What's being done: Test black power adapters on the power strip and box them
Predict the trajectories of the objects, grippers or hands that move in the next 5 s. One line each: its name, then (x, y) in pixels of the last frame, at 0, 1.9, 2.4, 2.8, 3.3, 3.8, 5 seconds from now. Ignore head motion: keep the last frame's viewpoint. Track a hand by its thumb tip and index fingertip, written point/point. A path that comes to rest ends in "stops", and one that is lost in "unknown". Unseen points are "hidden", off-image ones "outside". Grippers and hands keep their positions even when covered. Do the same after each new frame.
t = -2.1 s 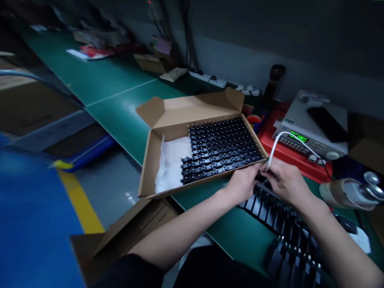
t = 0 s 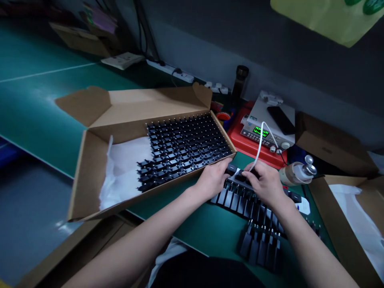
white test cable: (263, 125) (260, 146) (261, 145) (259, 149) (302, 135) (259, 153) (314, 139)
pair of black power adapters: (232, 170) (152, 156) (141, 151) hidden hidden hidden hidden
pair of black power adapters: hidden (254, 182) (253, 182) (256, 182) (263, 184) stops
pair of black power adapters: (218, 197) (218, 197) (218, 197) (218, 197) (211, 195) (243, 177) (255, 181)
left hand: (227, 174)/(233, 161) (159, 166)/(160, 136) (131, 162)/(149, 150) (214, 211)/(218, 183) (210, 201)/(216, 190) (237, 174)/(243, 176) (248, 185)/(257, 173)
right hand: (246, 171)/(247, 173) (259, 179)/(256, 173) (260, 177)/(258, 172) (260, 176)/(257, 175) (283, 177)/(280, 177) (277, 182)/(272, 183) (298, 187)/(297, 185)

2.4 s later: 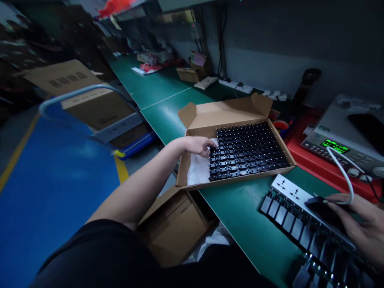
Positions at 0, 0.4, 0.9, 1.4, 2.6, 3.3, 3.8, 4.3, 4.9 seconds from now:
white test cable: (339, 164) (334, 168) outside (333, 174) outside outside outside outside outside
pair of black power adapters: (319, 207) (325, 210) (337, 216) (337, 216) (337, 216) (355, 228) (209, 134) hidden hidden
pair of black power adapters: (270, 206) (270, 206) (265, 203) (303, 196) (318, 205) (292, 187) stops
left hand: (207, 157)/(217, 150) (267, 222)/(274, 194) (264, 210)/(271, 200) (298, 192)/(304, 196) (310, 209)/(325, 198) (342, 232)/(367, 224) (210, 142)/(211, 131) (219, 140)/(223, 133) (281, 228)/(290, 216)
right hand: (333, 205)/(329, 197) (333, 204)/(327, 200) (381, 219)/(374, 217) (365, 222)/(355, 220) outside (382, 242)/outside unknown

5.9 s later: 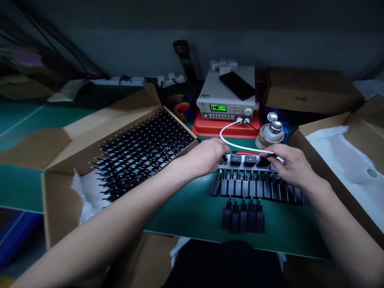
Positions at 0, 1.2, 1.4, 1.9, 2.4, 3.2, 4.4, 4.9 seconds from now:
white test cable: (227, 142) (255, 100) (202, 91) (183, 93) (185, 96) (176, 99) (193, 96) (205, 91)
pair of black power adapters: (257, 161) (273, 165) (248, 191) (64, 170) (93, 156) hidden hidden hidden
pair of black power adapters: (197, 158) (197, 158) (197, 158) (197, 158) (197, 158) (197, 158) (204, 159) (205, 160)
pair of black power adapters: (256, 222) (256, 222) (256, 222) (256, 222) (256, 222) (256, 222) (291, 213) (251, 162)
left hand: (219, 159)/(227, 160) (258, 175)/(265, 161) (240, 201)/(245, 179) (69, 179)/(55, 155) (91, 166)/(86, 157) (90, 150)/(80, 136) (205, 155)/(207, 155) (206, 156)/(208, 156)
right hand: (270, 157)/(263, 156) (259, 146)/(258, 141) (201, 149)/(201, 145) (177, 151)/(188, 151) (179, 156)/(187, 156) (190, 159)/(190, 154) (288, 224)/(289, 209) (255, 165)/(249, 162)

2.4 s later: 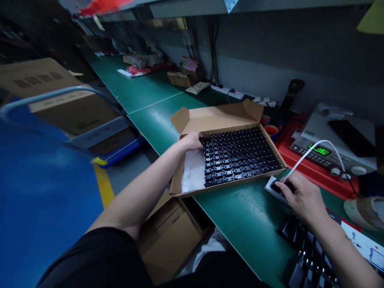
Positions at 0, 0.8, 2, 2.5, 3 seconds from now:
white test cable: (321, 142) (318, 143) (317, 140) (329, 139) (320, 138)
pair of black power adapters: (280, 186) (280, 186) (290, 194) (289, 195) (281, 189)
pair of black power adapters: outside outside outside (350, 233) (355, 235)
left hand: (202, 148)/(203, 140) (228, 146)/(225, 133) (303, 195)/(302, 195) (302, 196)/(301, 196) (280, 192)/(284, 188)
right hand: (278, 182)/(280, 183) (297, 195)/(299, 190) outside (357, 242)/(346, 232) (372, 252)/(355, 229)

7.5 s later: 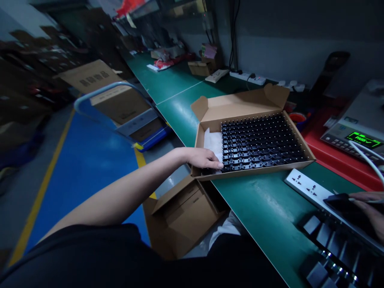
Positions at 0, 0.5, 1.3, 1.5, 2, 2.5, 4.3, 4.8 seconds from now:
white test cable: hidden (369, 165) outside outside outside outside hidden hidden
pair of black power adapters: hidden (344, 208) (364, 214) (364, 214) (364, 214) (364, 214) (215, 143) (213, 167)
pair of black power adapters: (318, 230) (318, 230) (320, 230) (313, 228) (327, 191) (318, 187) (313, 184) (313, 184)
left hand: (223, 168)/(217, 172) (223, 156)/(223, 153) (320, 247)/(330, 228) (304, 232)/(319, 223) (313, 189)/(325, 193) (307, 179)/(318, 185) (214, 151)/(214, 138) (221, 173)/(222, 164)

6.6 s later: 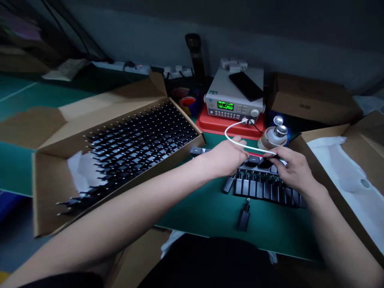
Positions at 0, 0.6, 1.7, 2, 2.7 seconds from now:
white test cable: (231, 140) (231, 140) (238, 141) (239, 140) (237, 138)
pair of black power adapters: (259, 161) (259, 161) (274, 168) stops
pair of black power adapters: (238, 158) (235, 159) (229, 156) stops
left hand: (235, 161)/(240, 161) (226, 162)/(238, 152) (264, 172)/(263, 165) (265, 172)/(263, 164) (265, 170)/(264, 161)

